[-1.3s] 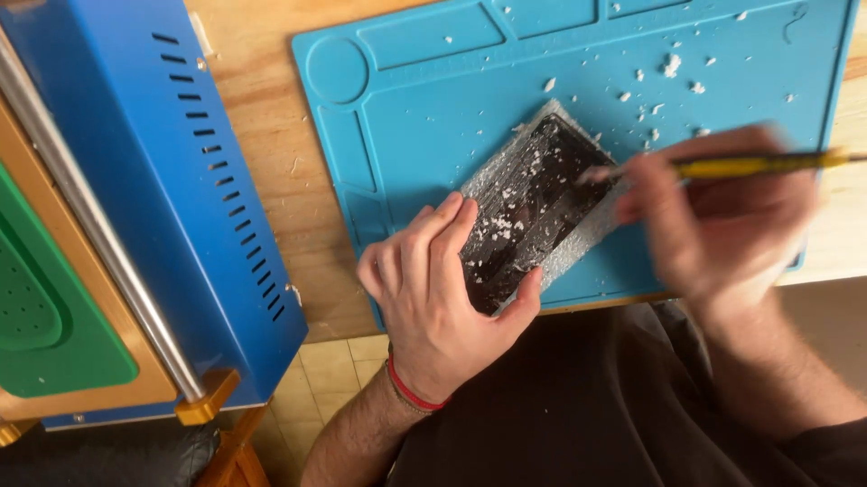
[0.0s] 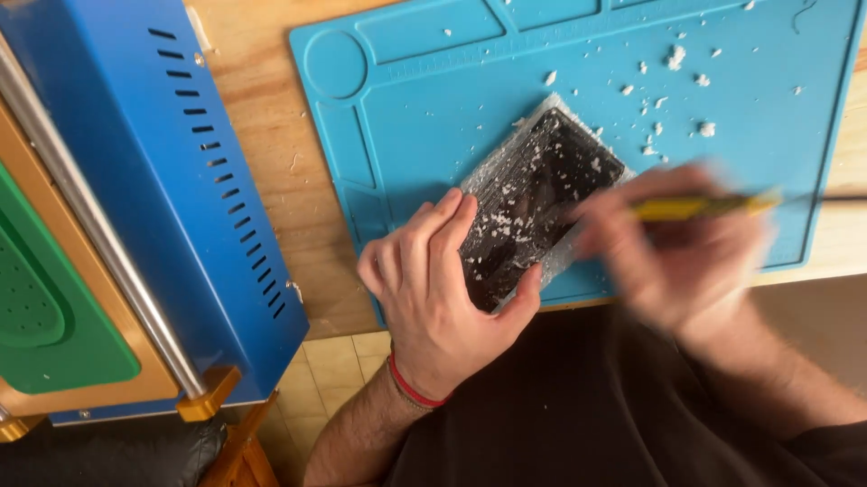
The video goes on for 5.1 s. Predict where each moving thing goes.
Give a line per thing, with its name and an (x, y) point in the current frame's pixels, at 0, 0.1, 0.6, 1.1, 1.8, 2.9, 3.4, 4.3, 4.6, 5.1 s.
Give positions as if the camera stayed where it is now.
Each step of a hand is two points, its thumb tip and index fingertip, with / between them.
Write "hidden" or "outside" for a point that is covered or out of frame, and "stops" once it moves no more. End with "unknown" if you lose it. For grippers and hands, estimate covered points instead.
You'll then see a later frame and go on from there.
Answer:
yellow and black scraper knife: (698, 207) (691, 213) (696, 219) (696, 218) (663, 248) (733, 199) (726, 208) (747, 199) (762, 177) (856, 103)
black phone screen panel: (534, 211) (527, 213) (528, 214) (528, 212) (532, 211) (534, 210) (530, 210) (530, 210) (533, 208) (502, 173)
bubble wrap sheet: (542, 215) (536, 218) (536, 219) (536, 216) (543, 215) (543, 214) (539, 215) (541, 214) (543, 212) (512, 181)
left hand: (532, 264)/(467, 202) (533, 264)/(467, 203) (533, 264)/(468, 205) (532, 262)/(467, 203) (535, 263)/(468, 204) (537, 263)/(470, 206) (533, 262)/(468, 204) (534, 261)/(467, 203) (536, 259)/(468, 201) (482, 254)/(531, 127)
right hand: (584, 209)/(601, 209) (596, 200)/(611, 199) (599, 203)/(606, 207) (598, 203)/(614, 203) (586, 220)/(574, 232) (613, 206)/(608, 213) (606, 207)/(602, 221) (639, 186)/(664, 195) (669, 163)/(711, 168) (765, 143)/(780, 121)

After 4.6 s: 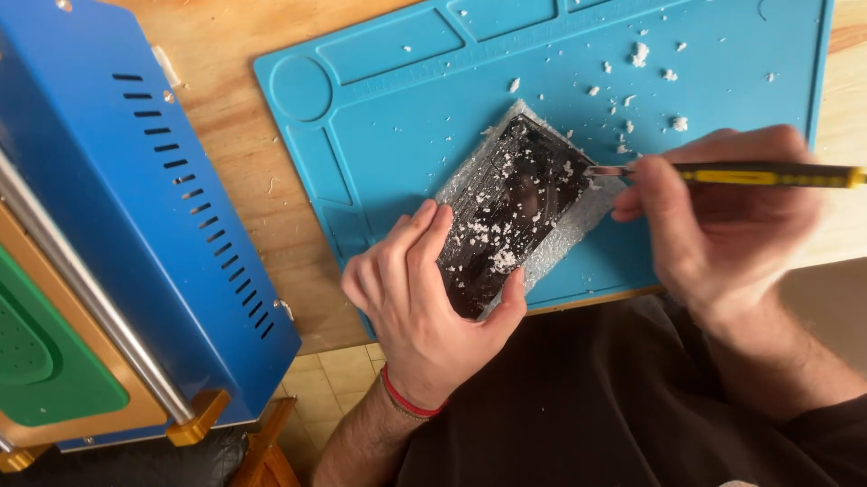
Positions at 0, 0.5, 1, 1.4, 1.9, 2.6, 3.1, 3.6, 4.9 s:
yellow and black scraper knife: (734, 174) (824, 95) (688, 132) (681, 167) (684, 154) (693, 146) (697, 135) (694, 158) (705, 163)
black phone screen panel: (508, 216) (473, 185) (461, 185) (456, 187) (456, 183) stops
bubble wrap sheet: (519, 221) (484, 192) (468, 188) stops
left hand: (516, 268)/(443, 214) (461, 265)/(496, 139) (517, 245)/(531, 166) (524, 243)/(528, 166) (523, 249)/(530, 165) (522, 245)/(533, 163) stops
right hand: (642, 165)/(683, 168) (736, 140)/(752, 116) (579, 194)/(609, 171) (573, 206)/(604, 197) (569, 202)/(591, 211) (590, 171)/(624, 163) (591, 188)/(610, 187) (586, 207)/(601, 209) (604, 195)/(640, 175)

